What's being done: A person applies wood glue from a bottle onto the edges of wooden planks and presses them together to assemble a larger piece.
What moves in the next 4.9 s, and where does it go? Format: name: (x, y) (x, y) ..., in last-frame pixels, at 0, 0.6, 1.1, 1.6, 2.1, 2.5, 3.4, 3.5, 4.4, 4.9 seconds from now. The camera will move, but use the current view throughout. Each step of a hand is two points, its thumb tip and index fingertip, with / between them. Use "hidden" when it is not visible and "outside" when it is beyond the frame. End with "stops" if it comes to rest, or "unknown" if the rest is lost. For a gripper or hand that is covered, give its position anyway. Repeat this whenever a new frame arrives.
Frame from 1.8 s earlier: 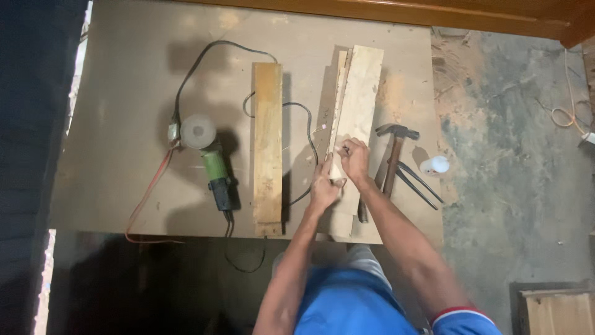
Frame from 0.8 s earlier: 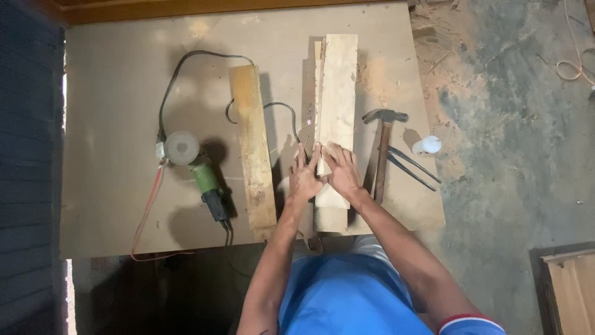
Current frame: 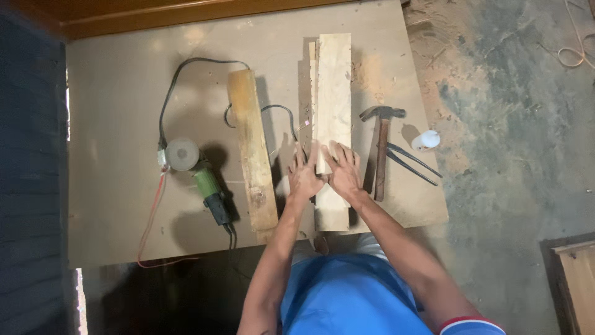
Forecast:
white plastic glue bottle: (427, 140) (427, 140) (427, 140) (427, 140) (427, 140) (427, 140) (427, 140) (427, 140) (371, 141) (346, 133)
left hand: (328, 178)/(319, 144) (330, 178)/(315, 148) (333, 176)/(314, 149) (333, 174)/(314, 150) (332, 176)/(316, 151) (330, 175)/(315, 154) (325, 186)/(304, 183) (326, 186)/(306, 182) (328, 189)/(310, 181) (328, 192)/(309, 185)
right hand: (324, 175)/(322, 148) (322, 176)/(321, 146) (333, 158)/(317, 140) (334, 159)/(319, 143) (320, 163)/(321, 142) (320, 163)/(320, 144) (356, 164)/(359, 143) (387, 165)/(389, 154) (367, 152)/(380, 134) (356, 141)/(355, 122)

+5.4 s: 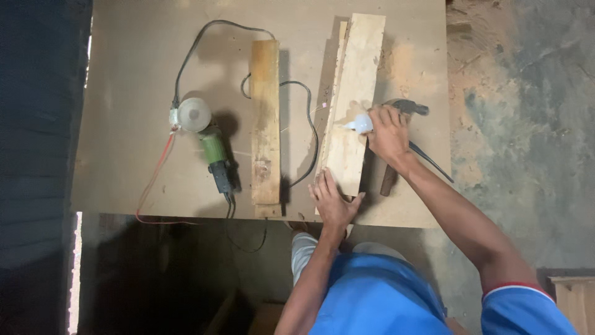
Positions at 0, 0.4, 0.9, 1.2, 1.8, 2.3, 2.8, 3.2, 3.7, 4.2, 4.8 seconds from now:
white plastic glue bottle: (362, 124) (362, 124) (361, 124) (365, 130) (361, 124) (386, 122) (428, 146) (436, 147) (430, 134) stops
left hand: (361, 196)/(325, 169) (365, 196)/(335, 168) (365, 196)/(338, 166) (360, 196)/(333, 168) (363, 197)/(338, 171) (363, 196)/(336, 170) (362, 198)/(336, 172) (362, 196)/(332, 170) (355, 194)/(329, 169) (358, 192)/(331, 167) (309, 192)/(333, 181)
right hand: (369, 134)/(372, 116) (369, 133)/(369, 110) (374, 135)/(367, 114) (372, 139)/(370, 119) (368, 133)/(359, 113) (377, 137)/(388, 117) (407, 150)/(441, 143) (419, 146)/(446, 141) (416, 136)/(439, 129) (420, 145)/(447, 132) (436, 177)/(429, 166)

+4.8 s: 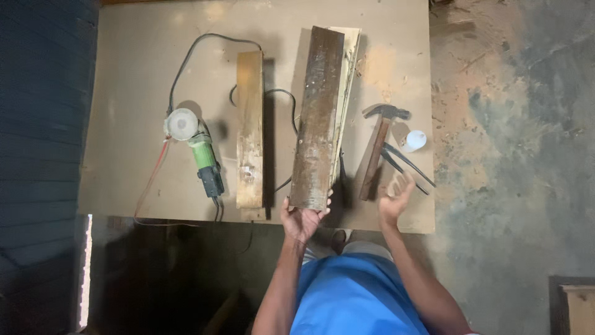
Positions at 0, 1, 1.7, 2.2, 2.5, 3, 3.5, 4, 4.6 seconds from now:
wooden plank with one pale and one dark face: (319, 117) (311, 115) (318, 114) (313, 120) (317, 130) (318, 123) stops
thin wood sliver: hidden hidden hidden hidden hidden hidden (301, 145) (298, 146) (337, 163)
left hand: (285, 197)/(311, 186) (296, 199)/(295, 214) (299, 206)/(295, 198) (300, 199)/(303, 202) (301, 209)/(303, 219) (303, 208)/(300, 222) (311, 203)/(305, 214) (289, 177)/(289, 178) (296, 153)/(299, 154)
right hand: (412, 182)/(409, 171) (363, 90)/(364, 73) (377, 88)/(379, 86) (382, 81)/(379, 66) (360, 75)/(368, 56) (388, 74)/(386, 81) (302, 147)/(303, 147) (303, 146)/(305, 150) (340, 167)/(340, 164)

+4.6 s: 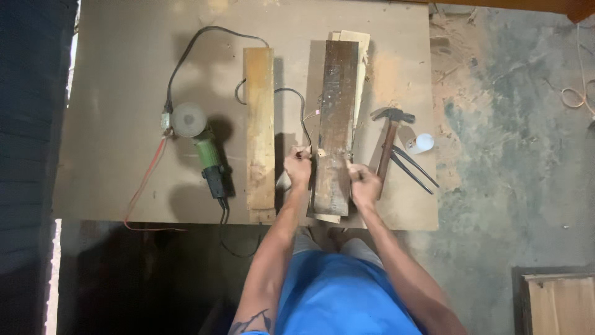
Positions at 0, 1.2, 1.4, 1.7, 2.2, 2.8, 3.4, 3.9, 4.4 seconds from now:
wooden plank with one pale and one dark face: (337, 127) (336, 126) (336, 127) (338, 126) (333, 129) (343, 111) (342, 118) (341, 118) (343, 111)
thin wood sliver: (350, 166) (338, 158) (359, 167) (360, 171) (363, 164) hidden hidden hidden hidden
left hand: (308, 155)/(310, 156) (325, 163)/(314, 148) (324, 156)/(316, 151) (332, 161)/(321, 146) (313, 155)/(308, 148) (358, 164)/(319, 143) (353, 167)/(315, 144) (350, 174)/(315, 150) (355, 167)/(316, 145)
right hand: (353, 170)/(351, 167) (340, 166)/(338, 154) (364, 170)/(367, 162) (366, 175)/(368, 170) (366, 154)/(367, 151) (384, 88)/(387, 72) (392, 95)/(390, 84) (375, 88)/(369, 62) (379, 91)/(376, 87)

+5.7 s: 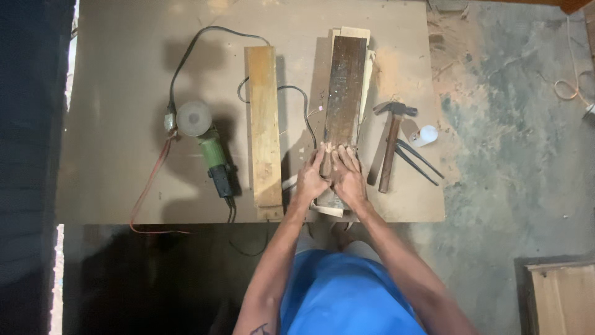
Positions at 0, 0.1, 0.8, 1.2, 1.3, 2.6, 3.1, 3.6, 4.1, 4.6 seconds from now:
white plastic glue bottle: (426, 135) (426, 135) (426, 135) (426, 135) (426, 135) (377, 164) (321, 176) (299, 157) (299, 151) (299, 152)
left hand: (331, 180)/(321, 143) (329, 179)/(323, 143) (328, 180)/(332, 144) (343, 180)/(331, 143) (343, 180)/(330, 142) (347, 179)/(325, 135) (315, 191)/(316, 172) (301, 167)/(294, 149) (291, 163)/(296, 140) (290, 163)/(295, 142)
right hand: (335, 170)/(332, 154) (334, 173)/(331, 154) (332, 168)/(339, 149) (374, 195)/(380, 180) (380, 195)/(387, 180) (373, 170)/(382, 155) (309, 185)/(329, 175) (324, 197)/(329, 194) (314, 199)/(326, 192) (313, 200)/(326, 192)

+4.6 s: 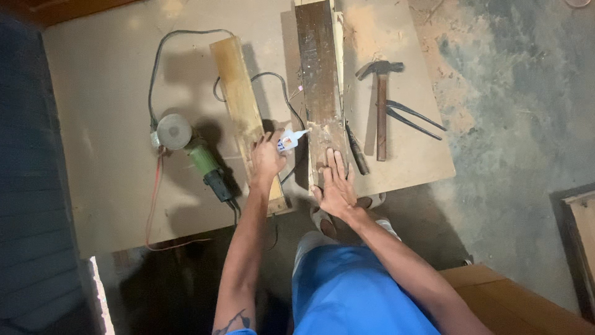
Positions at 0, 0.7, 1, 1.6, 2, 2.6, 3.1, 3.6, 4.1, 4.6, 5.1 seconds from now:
left hand: (282, 154)/(282, 131) (281, 142)/(278, 137) (285, 142)/(280, 136) (285, 138)/(279, 133) (286, 138)/(279, 132) stops

